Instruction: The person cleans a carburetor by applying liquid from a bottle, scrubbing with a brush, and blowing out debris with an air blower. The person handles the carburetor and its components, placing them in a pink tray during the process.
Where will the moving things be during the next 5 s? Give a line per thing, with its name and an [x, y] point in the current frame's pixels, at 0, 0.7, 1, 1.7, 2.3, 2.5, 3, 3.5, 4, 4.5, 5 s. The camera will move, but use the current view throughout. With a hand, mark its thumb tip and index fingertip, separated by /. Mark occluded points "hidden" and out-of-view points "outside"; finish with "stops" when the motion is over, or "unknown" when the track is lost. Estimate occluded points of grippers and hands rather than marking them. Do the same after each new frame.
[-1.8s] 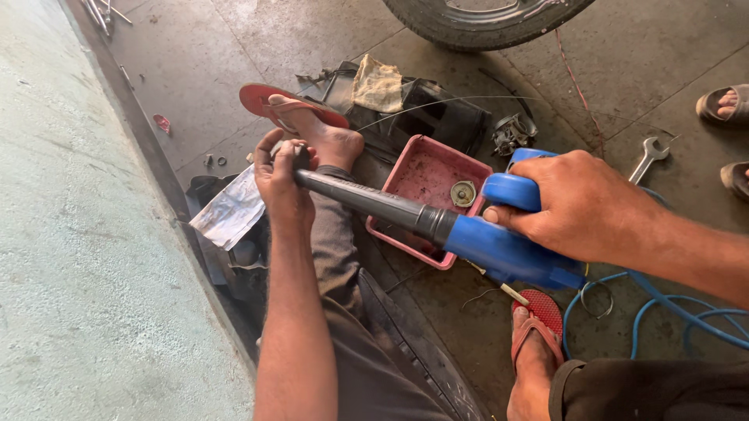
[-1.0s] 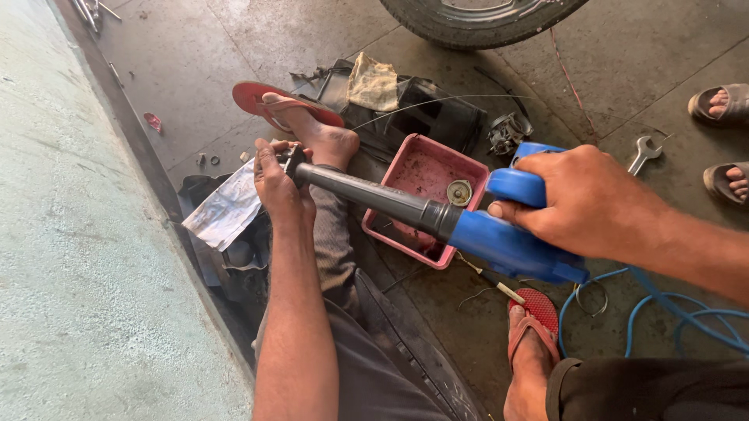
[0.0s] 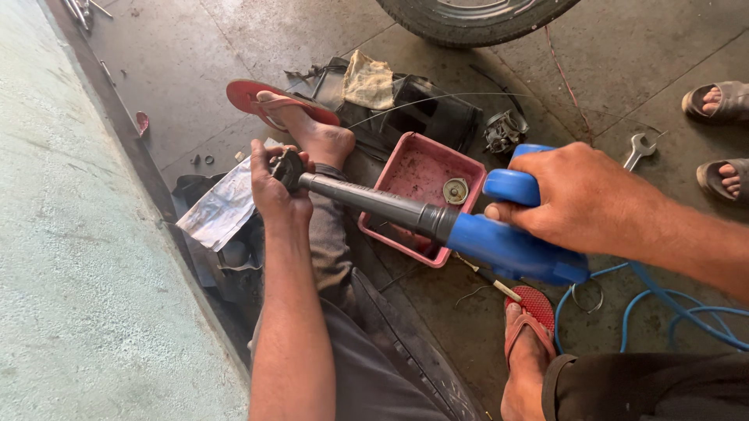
blue air blower: [494, 237] [491, 238] [489, 237] [486, 242] [482, 244] [486, 246] [601, 260] [594, 270] [552, 255] [557, 258] [571, 257]
small metal carburetor float bowl: [288, 170] [294, 166] [291, 167] [288, 169] [287, 171] [287, 171] [339, 168] [349, 176] [353, 176] [355, 174] [365, 179]
left hand: [249, 144]/[274, 151] [251, 147]/[284, 149] [251, 153]/[280, 150] [247, 153]/[277, 150] [247, 155]/[276, 152] [252, 158]/[278, 151] [315, 154]/[332, 142] [331, 163]/[345, 150] [335, 164]/[353, 155] [336, 160]/[355, 160] [352, 152]/[362, 155]
right hand: [484, 215]/[519, 198] [482, 216]/[517, 201] [480, 215]/[513, 200] [476, 220]/[509, 205] [473, 222]/[504, 208] [486, 224]/[515, 214] [604, 237]/[608, 203] [600, 249]/[607, 216] [551, 237]/[579, 219] [555, 238]/[589, 225] [576, 235]/[610, 226]

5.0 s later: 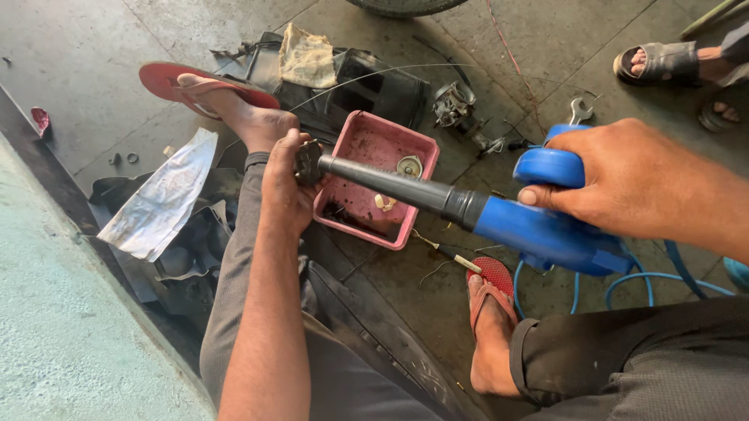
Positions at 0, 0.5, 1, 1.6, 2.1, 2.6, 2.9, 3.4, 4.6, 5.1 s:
blue air blower: [521, 225] [540, 226] [538, 214] [524, 213] [513, 215] [501, 223] [499, 225] [502, 229] [567, 258] [639, 279]
small metal carburetor float bowl: [309, 163] [312, 147] [325, 152] [313, 144] [307, 157] [301, 159] [303, 159] [303, 158] [327, 166] [402, 205]
left hand: [291, 135]/[303, 137] [332, 155]/[303, 123] [334, 159]/[329, 129] [326, 148]/[310, 125] [287, 141]/[310, 138] [278, 142]/[287, 134] [284, 142]/[287, 136] [288, 142]/[289, 137] [335, 159]/[333, 157] [416, 214]/[411, 201]
right hand: [524, 202]/[555, 190] [541, 199]/[572, 185] [536, 187]/[560, 175] [525, 184]/[546, 170] [516, 189]/[529, 178] [498, 199]/[533, 185] [495, 200]/[530, 184] [498, 200]/[537, 190] [565, 239]/[575, 228] [649, 268]/[644, 238]

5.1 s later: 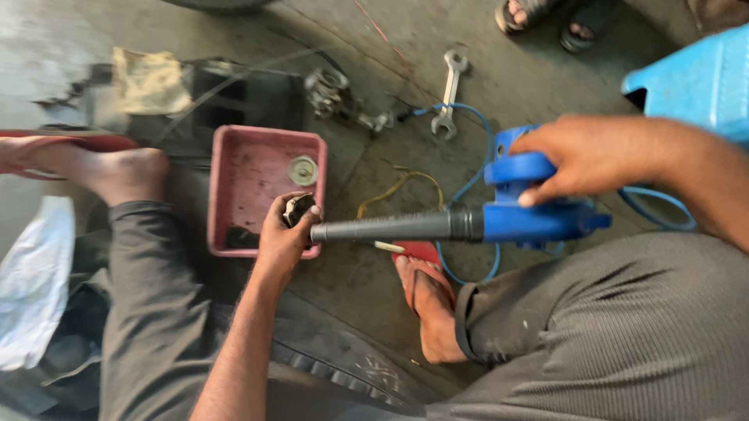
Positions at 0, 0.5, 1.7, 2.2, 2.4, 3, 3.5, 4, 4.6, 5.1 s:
blue air blower: [517, 218] [557, 192] [549, 172] [532, 162] [530, 160] [522, 156] [482, 166] [425, 186] [411, 180] [404, 187]
small metal carburetor float bowl: [297, 209] [478, 236] [470, 262] stops
carburetor body with black hose: [330, 94] [330, 94] [323, 92] [343, 100] [342, 105] [342, 108] [144, 78] [122, 160] [130, 144] [132, 149]
left hand: [318, 212]/[311, 200] [482, 248]/[473, 226] [339, 88]/[303, 77] [356, 113]/[329, 68] [355, 116]/[325, 77] [368, 127]/[341, 135] [217, 135]/[158, 108] [154, 203]/[110, 197] [157, 174]/[119, 164] [160, 184]/[117, 171]
right hand: [520, 206]/[515, 177] [577, 184]/[578, 163] [566, 149]/[560, 132] [553, 136]/[554, 129] [546, 135]/[548, 128] [539, 133]/[540, 127] [482, 137]/[490, 118] [411, 156]/[431, 126] [399, 152]/[428, 130] [390, 148]/[407, 125]

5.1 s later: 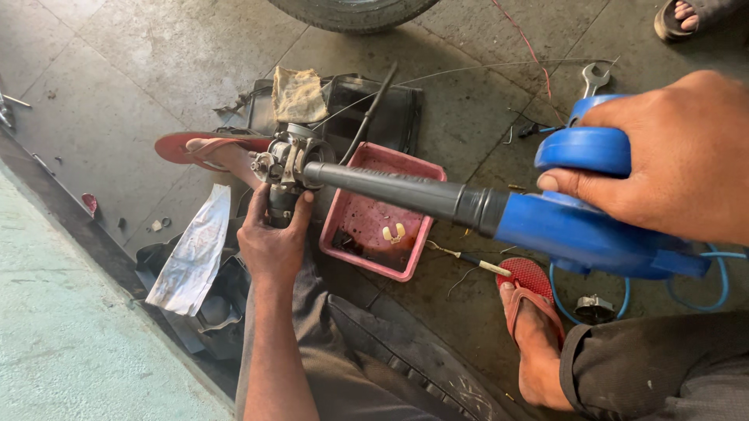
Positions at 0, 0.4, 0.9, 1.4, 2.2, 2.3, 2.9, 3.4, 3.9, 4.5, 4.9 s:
left hand: [308, 193]/[277, 180] [307, 196]/[273, 182] [307, 198]/[274, 183] [308, 199]/[275, 185] [306, 196]/[279, 185] [308, 197]/[281, 186] [305, 199]/[276, 190] [309, 198]/[282, 192] [311, 198]/[279, 190] [301, 199]/[295, 189] [306, 198]/[313, 196]
right hand: [542, 182]/[563, 159] [550, 175]/[576, 146] [534, 201]/[565, 178] [544, 191]/[573, 163] [543, 197]/[578, 171] [542, 198]/[575, 172] [544, 178]/[582, 150] [539, 178]/[572, 148] [532, 190]/[570, 164] [544, 200]/[568, 175] [536, 192]/[568, 164]

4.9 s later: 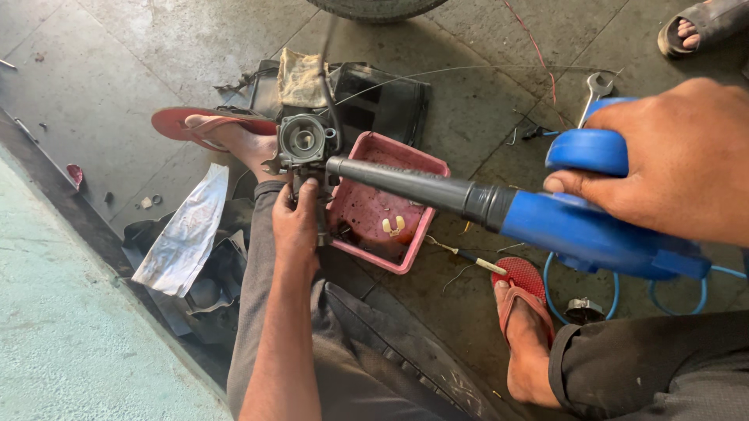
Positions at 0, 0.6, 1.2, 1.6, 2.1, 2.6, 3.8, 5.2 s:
blue air blower: [556, 223] [566, 223] [572, 229] [574, 227] [577, 225] [592, 223] [589, 228] [583, 227]
carburetor body with black hose: [305, 144] [294, 161] [303, 176] [303, 175] [303, 179] [294, 183] [289, 195] [287, 196]
left hand: [311, 181]/[317, 180] [295, 197]/[286, 174] [297, 211]/[288, 182] [298, 211]/[290, 185] [298, 217]/[289, 190] [298, 223]/[284, 184] [264, 205]/[265, 175] [280, 211]/[278, 194]
right hand: [550, 187]/[581, 161] [564, 184]/[605, 164] [564, 193]/[613, 174] [569, 195]/[618, 176] [574, 192]/[613, 165] [590, 184]/[619, 154] [573, 195]/[593, 166] [568, 197]/[589, 168]

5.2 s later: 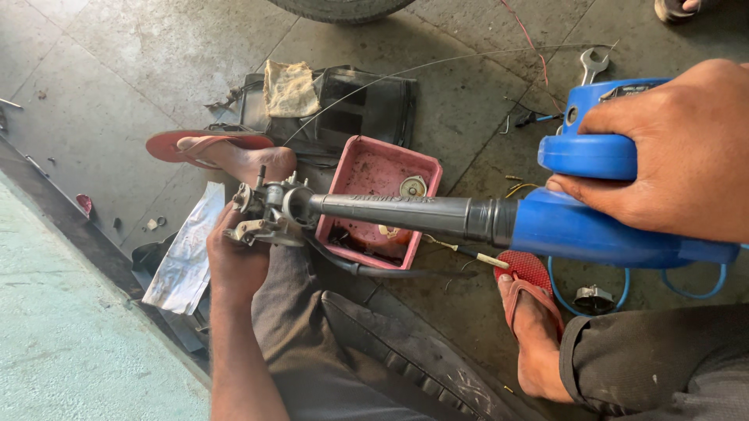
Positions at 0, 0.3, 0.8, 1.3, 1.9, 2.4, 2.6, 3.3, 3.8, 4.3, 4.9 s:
blue air blower: [569, 222] [567, 216] [556, 234] [550, 216] [542, 217] [528, 227] [524, 222] [510, 243] [504, 242] [500, 238] [500, 236]
carburetor body with black hose: [275, 210] [245, 180] [230, 188] [257, 180] [258, 183] [259, 179] [255, 173] [246, 176] stops
left hand: [269, 227]/[265, 210] [262, 221]/[250, 196] [222, 240]/[267, 209] [240, 211]/[284, 205] [251, 207]/[288, 212] [274, 201]/[283, 206] [279, 195]/[279, 198] [256, 201]/[270, 194] [227, 207]/[258, 187] [248, 200]/[250, 199] [242, 201]/[260, 202]
right hand: [550, 193]/[571, 160] [568, 181]/[578, 137] [546, 202]/[551, 160] [539, 180]/[553, 149] [535, 174]/[549, 138] [519, 187]/[540, 158] [515, 185]/[534, 149] [499, 200]/[500, 151] [495, 194]/[496, 151] stops

